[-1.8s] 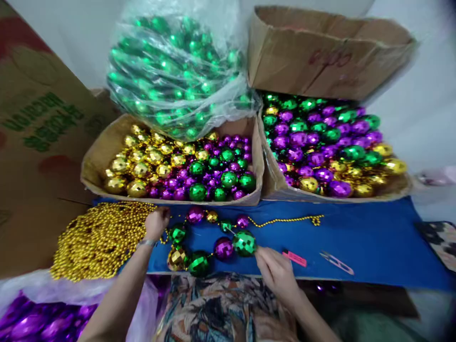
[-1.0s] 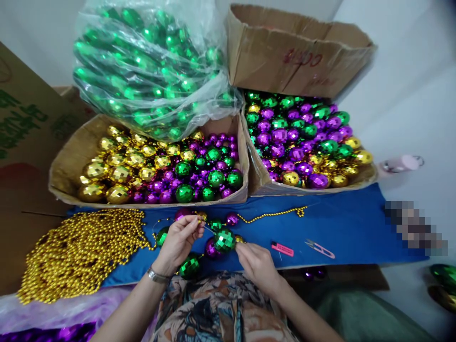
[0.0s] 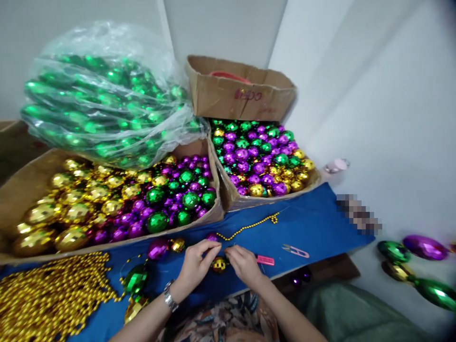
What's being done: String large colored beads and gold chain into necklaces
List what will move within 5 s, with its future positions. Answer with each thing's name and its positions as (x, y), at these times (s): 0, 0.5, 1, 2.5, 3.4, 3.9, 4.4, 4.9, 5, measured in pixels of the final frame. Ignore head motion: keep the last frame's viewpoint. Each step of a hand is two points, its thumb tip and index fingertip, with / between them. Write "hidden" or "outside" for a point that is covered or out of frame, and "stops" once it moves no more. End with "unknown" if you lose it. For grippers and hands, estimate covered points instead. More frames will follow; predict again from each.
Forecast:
necklace of large beads and gold chain: (175, 271) (175, 271) (175, 271) (175, 271) (175, 271) (175, 271) (175, 271) (195, 258) (197, 258)
large green faceted bead: (227, 256) (236, 256) (235, 256) (230, 261) hidden hidden hidden (251, 255) (251, 255)
large purple faceted bead: hidden hidden (229, 156) (188, 227) (202, 248) (212, 253) (240, 242) (248, 239) (250, 239)
long beading needle: (216, 238) (227, 231) (224, 232) (213, 239) (217, 255) (222, 250) hidden hidden hidden
left hand: (219, 250)/(223, 247) (207, 196)/(210, 199) (228, 164)/(226, 150) (188, 231)/(191, 211) (208, 262)/(204, 234) (201, 247)/(210, 240) (239, 231)/(242, 235) (253, 227)/(255, 229) (255, 225)/(257, 228)
right hand: (229, 254)/(223, 252) (240, 248)/(233, 250) (239, 248)/(231, 248) (235, 257)/(226, 253) (230, 262)/(222, 260) (225, 261)/(221, 265) (245, 246)/(243, 249) (253, 231)/(250, 226) (251, 231)/(249, 232)

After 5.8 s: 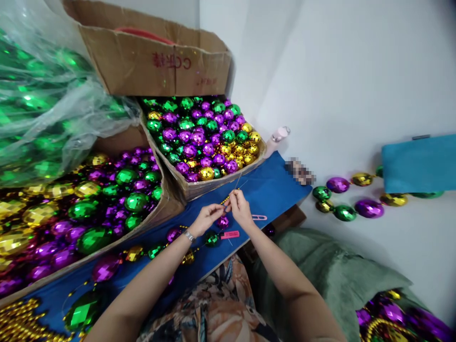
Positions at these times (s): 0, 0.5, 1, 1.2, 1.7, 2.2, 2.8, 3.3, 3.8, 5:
necklace of large beads and gold chain: (160, 261) (163, 258) (156, 268) (155, 268) (155, 268) (158, 262) (131, 290) (115, 312) (118, 305) (116, 314)
large green faceted bead: (212, 238) (212, 238) (201, 237) (200, 237) (200, 241) (201, 240) (180, 244) hidden hidden hidden
large purple faceted bead: (222, 222) (206, 228) (207, 224) (206, 222) (203, 227) (200, 229) (182, 233) (170, 252) hidden hidden
long beading needle: (234, 188) (256, 188) (260, 200) stops
left hand: (224, 210)/(226, 210) (214, 205)/(213, 210) (216, 206)/(213, 211) (211, 206)/(210, 211) (213, 211)/(210, 216) (203, 213)/(203, 216) (190, 209)/(191, 212) (185, 233)/(186, 231) unknown
right hand: (230, 195)/(228, 197) (259, 193)/(258, 194) (222, 193)/(219, 197) (227, 193)/(222, 192) (231, 188)/(229, 193) (241, 190)/(242, 184) (216, 200)/(203, 198) (160, 222)/(158, 222) (108, 264)/(107, 263) (180, 231)/(181, 239)

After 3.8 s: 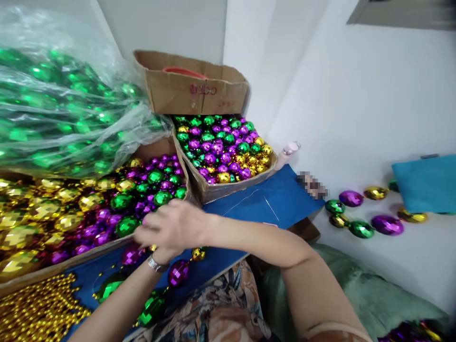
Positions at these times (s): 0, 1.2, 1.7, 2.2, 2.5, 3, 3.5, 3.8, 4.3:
large green faceted bead: hidden hidden hidden hidden hidden hidden hidden (173, 250) (173, 240)
large purple faceted bead: hidden hidden (192, 240) (191, 235) (191, 232) (190, 238) (181, 240) (180, 235) (179, 229)
right hand: (154, 233)/(151, 234) (203, 219)/(201, 228) (201, 240)/(207, 240) (197, 228)/(193, 233) (211, 215)/(212, 222) (208, 211)/(207, 219) (208, 209)/(207, 216) (221, 198)/(219, 207) (209, 207)/(205, 209)

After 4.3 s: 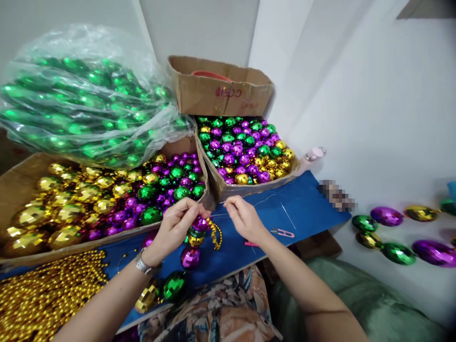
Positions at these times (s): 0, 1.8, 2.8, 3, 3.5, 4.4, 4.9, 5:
necklace of large beads and gold chain: (180, 258) (137, 268) (195, 244) (198, 243) (197, 244) (194, 256) stops
large green faceted bead: (197, 233) (95, 202) (170, 212) (173, 214) (181, 217) (191, 227) (194, 235) (195, 237)
large purple faceted bead: (200, 223) (97, 158) (181, 194) (187, 194) (194, 200) (195, 214) (195, 224) (197, 226)
right hand: (229, 206)/(224, 207) (171, 130)/(211, 143) (208, 180)/(219, 178) (202, 205)/(217, 178) (202, 198)/(218, 184) (212, 206)/(211, 204) (210, 202)/(213, 205) (209, 203)/(211, 206)

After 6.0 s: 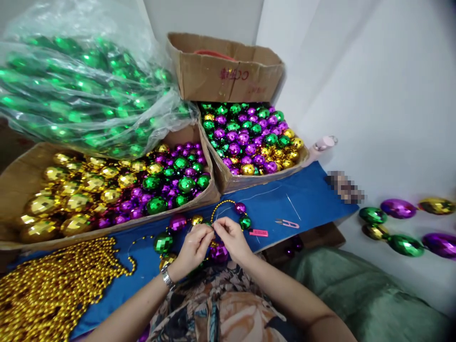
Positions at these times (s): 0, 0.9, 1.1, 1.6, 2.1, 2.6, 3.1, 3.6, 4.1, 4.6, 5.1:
large purple faceted bead: hidden (205, 239) (204, 236) (202, 234) (203, 236) (204, 230) (209, 213) (211, 223) (213, 222) hidden hidden
left hand: (213, 234)/(212, 241) (202, 231)/(201, 230) (199, 230)/(199, 229) (196, 227)/(195, 226) (196, 228)/(203, 230) (191, 229)/(192, 235) (173, 219)/(176, 227) (184, 229)/(182, 238) (207, 223)/(211, 217) (203, 215)/(208, 220) (205, 215)/(209, 219)
right hand: (214, 224)/(213, 228) (205, 218)/(205, 222) (202, 221)/(203, 226) (203, 220)/(206, 224) (210, 221)/(210, 224) (218, 213)/(221, 218) (238, 199)/(236, 204) (225, 210)/(228, 217) (207, 215)/(207, 217) (209, 221)/(209, 222) (208, 224)/(203, 219)

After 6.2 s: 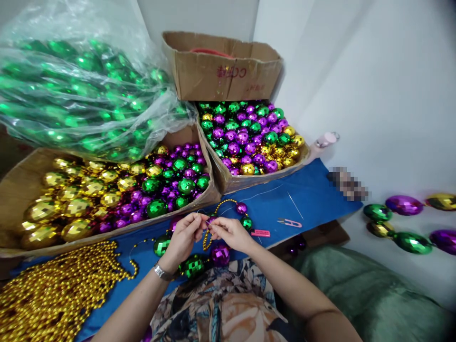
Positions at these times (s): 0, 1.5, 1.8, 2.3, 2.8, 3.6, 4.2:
pink thread snips: (290, 222) (290, 222) (290, 222) (290, 222) (290, 222) (289, 220) (229, 224)
left hand: (202, 217)/(208, 219) (191, 215)/(189, 226) (196, 216)/(194, 225) (207, 220)/(210, 225) (225, 228)/(224, 216) (217, 223)/(217, 215) (220, 232)/(221, 213)
right hand: (212, 227)/(210, 230) (240, 204)/(239, 209) (236, 206)/(239, 213) (213, 226)/(212, 225) (214, 210)/(213, 215) (289, 224)/(286, 221) (230, 228)/(229, 228)

